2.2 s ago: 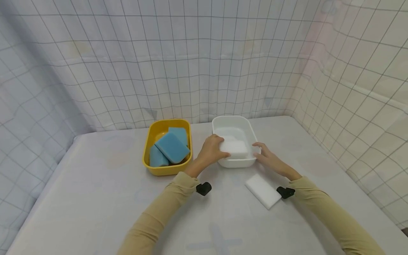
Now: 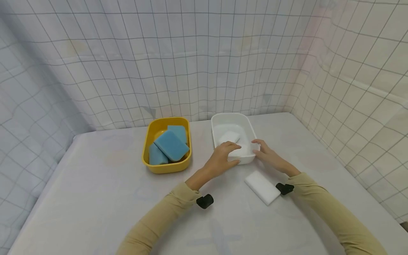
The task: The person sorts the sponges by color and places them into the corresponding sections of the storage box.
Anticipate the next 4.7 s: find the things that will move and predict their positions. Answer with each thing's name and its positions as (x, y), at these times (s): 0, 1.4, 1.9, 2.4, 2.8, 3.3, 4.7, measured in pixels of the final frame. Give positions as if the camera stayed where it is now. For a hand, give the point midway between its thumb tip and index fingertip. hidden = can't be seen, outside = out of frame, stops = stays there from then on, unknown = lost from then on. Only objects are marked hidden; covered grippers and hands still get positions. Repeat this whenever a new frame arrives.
white rectangular sponge: (262, 188) (262, 188) (263, 188) (262, 186) (258, 182) (256, 174) (235, 141)
left hand: (234, 154) (247, 180) (250, 181) (248, 179) (245, 177) (242, 171) (223, 140)

